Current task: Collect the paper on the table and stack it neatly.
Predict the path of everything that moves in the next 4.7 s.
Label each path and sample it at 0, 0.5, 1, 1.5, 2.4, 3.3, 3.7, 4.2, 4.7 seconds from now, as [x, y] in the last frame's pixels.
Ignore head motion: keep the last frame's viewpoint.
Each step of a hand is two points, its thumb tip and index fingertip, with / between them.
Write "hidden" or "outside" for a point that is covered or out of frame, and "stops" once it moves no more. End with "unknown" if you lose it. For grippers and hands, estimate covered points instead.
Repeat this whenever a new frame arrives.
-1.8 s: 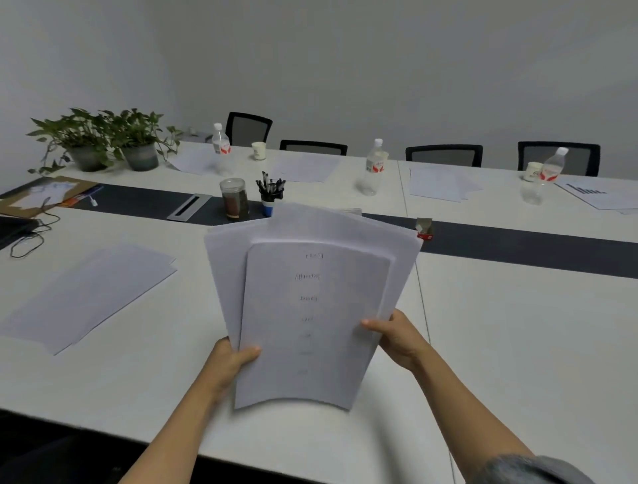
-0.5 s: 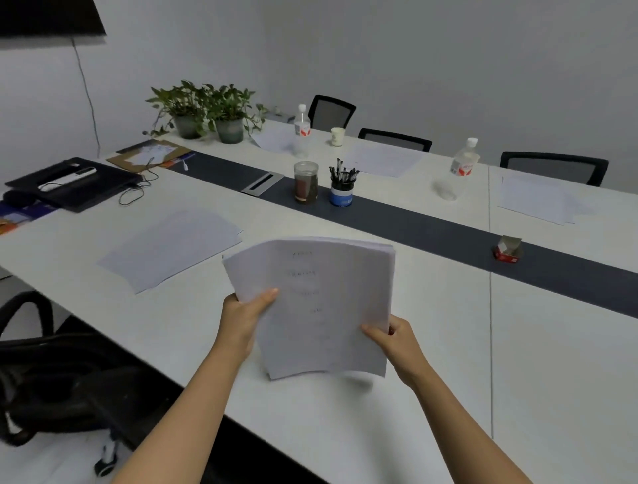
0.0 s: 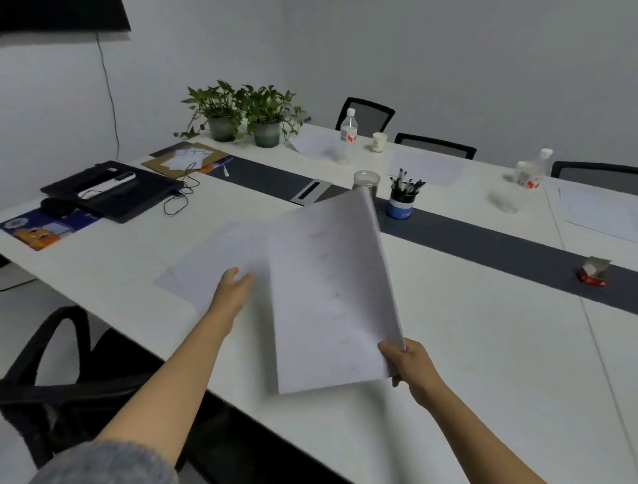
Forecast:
stack of white printed papers: [332, 294] [324, 291] [316, 286] [252, 309] [249, 311] [216, 264] [207, 263] [194, 264] [210, 273]
small pile of white sheets: [214, 261] [238, 268] [252, 308] [259, 333] [264, 336] hidden hidden hidden hidden
left hand: [251, 273]/[240, 267] [216, 313]/[221, 299] [226, 319]/[232, 323] [196, 304]/[198, 313] [213, 316]/[221, 305] [181, 273]/[187, 260] [161, 244]/[179, 227] [159, 242]/[170, 224] [195, 245]/[191, 248]
right hand: [382, 345]/[381, 353] [335, 349]/[335, 351] [325, 342]/[330, 343] [266, 353]/[272, 357] [285, 351]/[290, 385] [255, 271]/[269, 254] [251, 257]/[256, 241] [265, 202]/[253, 218] [255, 236]/[262, 227]

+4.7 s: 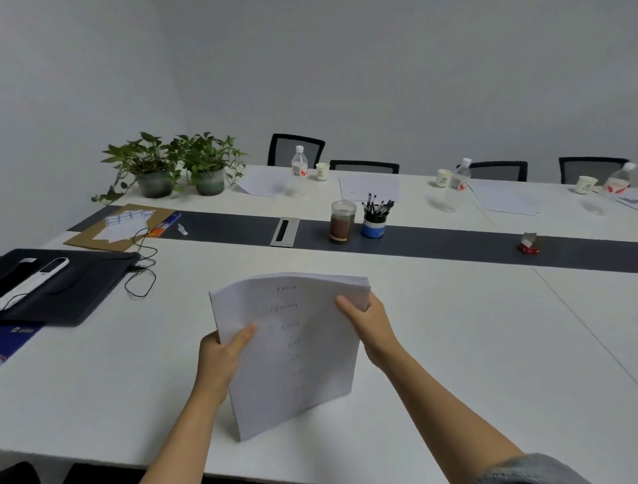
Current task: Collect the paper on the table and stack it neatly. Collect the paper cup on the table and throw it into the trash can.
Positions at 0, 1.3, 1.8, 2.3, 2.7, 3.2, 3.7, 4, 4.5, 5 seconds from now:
stack of white printed papers: [292, 349] outside hidden hidden hidden hidden outside outside outside outside
left hand: [255, 324]/[254, 328] outside outside outside outside outside outside outside outside outside

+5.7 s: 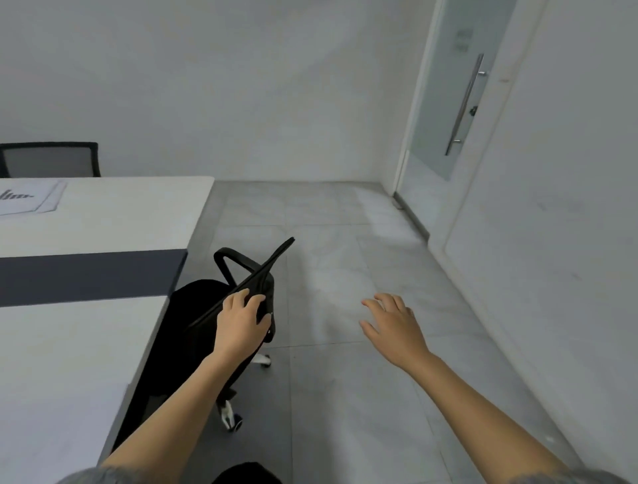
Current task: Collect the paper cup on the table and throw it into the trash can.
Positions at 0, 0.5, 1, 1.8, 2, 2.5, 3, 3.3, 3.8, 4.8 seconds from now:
left hand: [268, 311]/[259, 291] [291, 232]/[282, 222] [308, 188]/[302, 184] [262, 170]/[253, 168] [248, 160]/[239, 158] [225, 139]/[214, 135] [186, 148]/[175, 150] [151, 148]/[139, 151] [111, 147]/[100, 148] [7, 161]/outside
right hand: [361, 314]/[361, 292] [355, 224]/[352, 209] [353, 174]/[352, 162] [298, 156]/[291, 150] [281, 142]/[275, 135] [256, 129]/[250, 123] [205, 131]/[194, 126] [171, 126]/[159, 122] [129, 134]/[115, 132] [14, 131]/outside

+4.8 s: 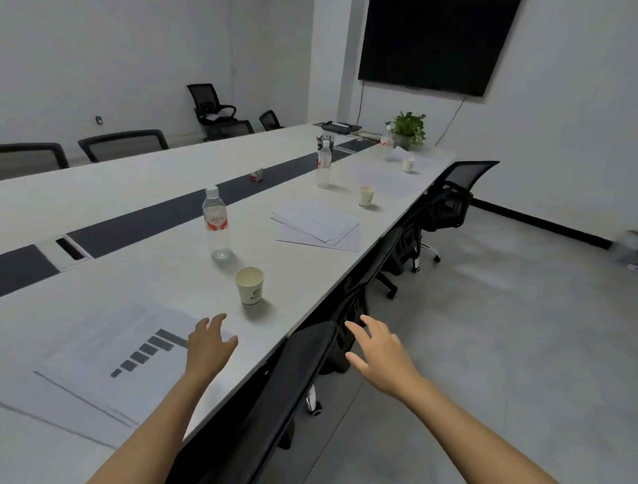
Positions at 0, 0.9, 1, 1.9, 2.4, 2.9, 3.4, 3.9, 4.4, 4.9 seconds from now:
white paper cup: [250, 285] [329, 241] [359, 232] [396, 200] [364, 193] [353, 195] [381, 177] [435, 171] [434, 171] [410, 161]
white paper cup: [366, 196] [366, 196] [366, 196] [366, 196] [366, 196] [367, 195] [388, 164] [436, 171] [431, 170] [406, 161]
left hand: [233, 337]/[223, 315] [334, 257]/[330, 237] [364, 245]/[358, 219] [402, 210]/[395, 192] [370, 200]/[363, 187] [358, 201]/[348, 190] [386, 183]/[380, 173] [440, 178]/[439, 165] [444, 173]/[431, 167] [419, 160]/[403, 159]
right hand: [346, 347]/[345, 313] [358, 251]/[354, 241] [376, 238]/[372, 234] [416, 207]/[413, 215] [383, 194]/[379, 197] [372, 201]/[374, 202] [399, 166]/[394, 168] [441, 177]/[450, 174] [447, 173]/[450, 172] [429, 166]/[425, 166]

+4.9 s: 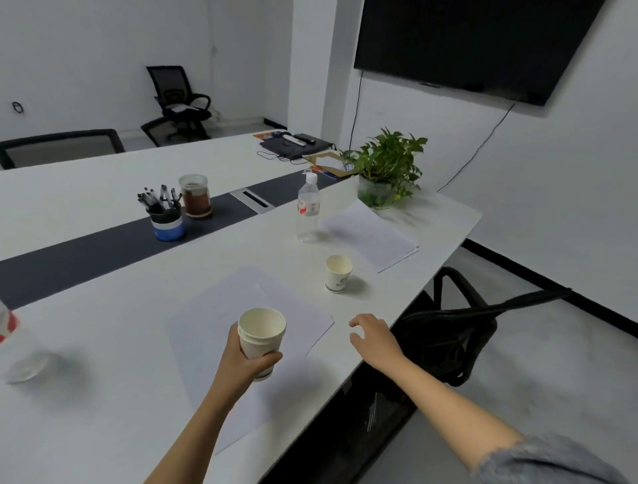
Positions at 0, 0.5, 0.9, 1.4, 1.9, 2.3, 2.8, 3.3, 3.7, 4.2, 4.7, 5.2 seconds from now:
white paper cup: [259, 347] [255, 333] [254, 349] [157, 473] hidden hidden hidden hidden hidden hidden hidden hidden
white paper cup: [261, 331] [256, 320] [255, 334] [164, 457] hidden hidden hidden hidden hidden hidden hidden hidden
white paper cup: [338, 272] [338, 272] [336, 271] [180, 381] hidden hidden hidden hidden hidden hidden hidden hidden
left hand: [281, 357]/[257, 319] [279, 337]/[246, 309] [284, 343]/[247, 328] [210, 460]/[177, 445] unknown
right hand: [352, 329]/[348, 320] [340, 293]/[336, 287] [338, 287]/[345, 290] [227, 374]/[214, 387] unknown

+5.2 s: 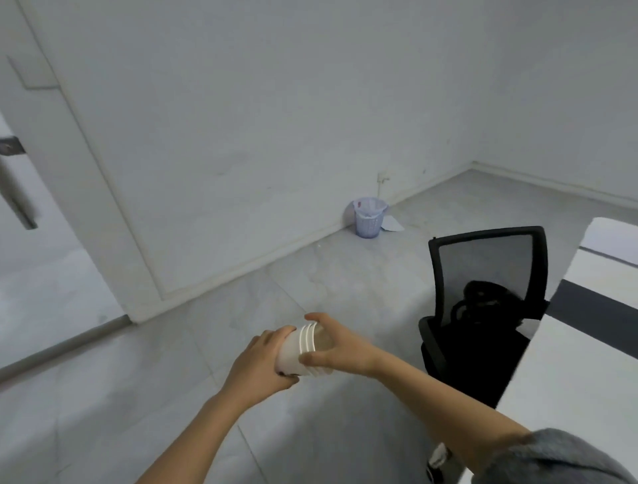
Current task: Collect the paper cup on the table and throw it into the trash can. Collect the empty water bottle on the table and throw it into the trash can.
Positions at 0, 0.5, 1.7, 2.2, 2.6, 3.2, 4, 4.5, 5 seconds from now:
white paper cup: [297, 351] [319, 255] [465, 215] [503, 231] [495, 224] hidden hidden hidden hidden
white paper cup: [304, 350] [324, 254] [467, 215] [505, 231] [496, 225] hidden hidden hidden hidden
white paper cup: [312, 348] [328, 253] [470, 215] [507, 231] [498, 225] hidden hidden hidden hidden
left hand: [300, 375]/[295, 324] [321, 261]/[319, 236] [441, 205]/[447, 198] [483, 208]/[491, 208] [508, 205]/[518, 206] [547, 211]/[566, 215] [477, 214]/[487, 221] [514, 262]/[545, 267] [580, 434]/outside
right hand: [299, 355]/[304, 312] [317, 245]/[326, 225] [465, 208]/[481, 211] [500, 225]/[520, 235] [520, 225]/[538, 233] [542, 212]/[560, 219] [428, 213]/[430, 219] [419, 252]/[433, 255] [383, 418]/[415, 455]

